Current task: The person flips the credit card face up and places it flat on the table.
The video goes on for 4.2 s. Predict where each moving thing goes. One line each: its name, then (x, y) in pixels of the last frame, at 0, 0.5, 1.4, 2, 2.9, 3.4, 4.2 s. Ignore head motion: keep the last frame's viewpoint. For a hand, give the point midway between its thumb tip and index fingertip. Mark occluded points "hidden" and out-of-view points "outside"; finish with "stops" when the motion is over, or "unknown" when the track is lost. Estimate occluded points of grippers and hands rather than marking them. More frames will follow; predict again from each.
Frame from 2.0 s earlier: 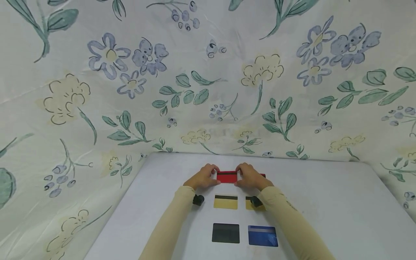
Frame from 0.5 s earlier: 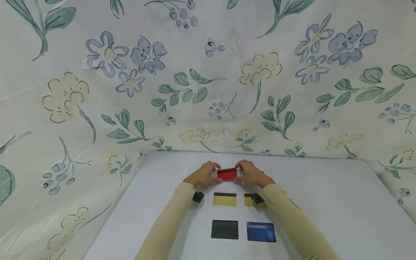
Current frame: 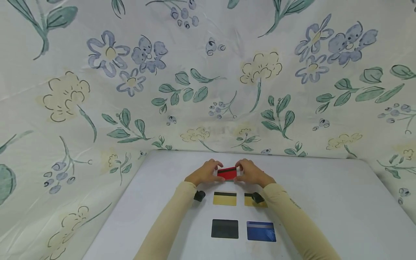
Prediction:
left hand: (213, 173) (216, 172) (221, 172) (220, 171) (220, 169) stops

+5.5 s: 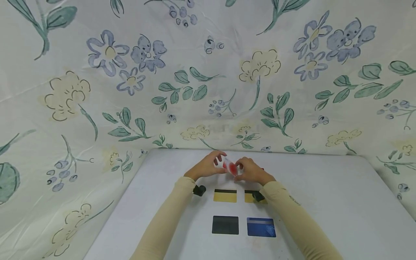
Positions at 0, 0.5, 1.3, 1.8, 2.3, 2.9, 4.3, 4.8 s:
left hand: (216, 163) (214, 165) (212, 168) (212, 170) stops

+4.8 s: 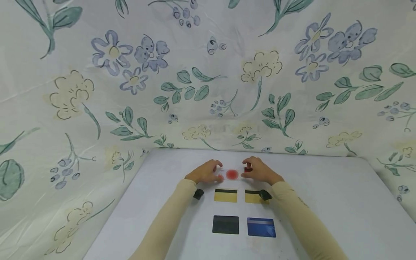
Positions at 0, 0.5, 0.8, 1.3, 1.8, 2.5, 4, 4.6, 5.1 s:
left hand: (212, 172) (220, 170) (225, 169) (230, 171) (234, 172) stops
right hand: (231, 169) (240, 167) (245, 168) (252, 170) (253, 173) stops

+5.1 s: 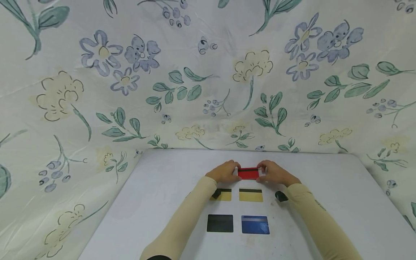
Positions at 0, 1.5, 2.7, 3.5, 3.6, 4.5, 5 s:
left hand: (230, 172) (236, 170) (241, 170) stops

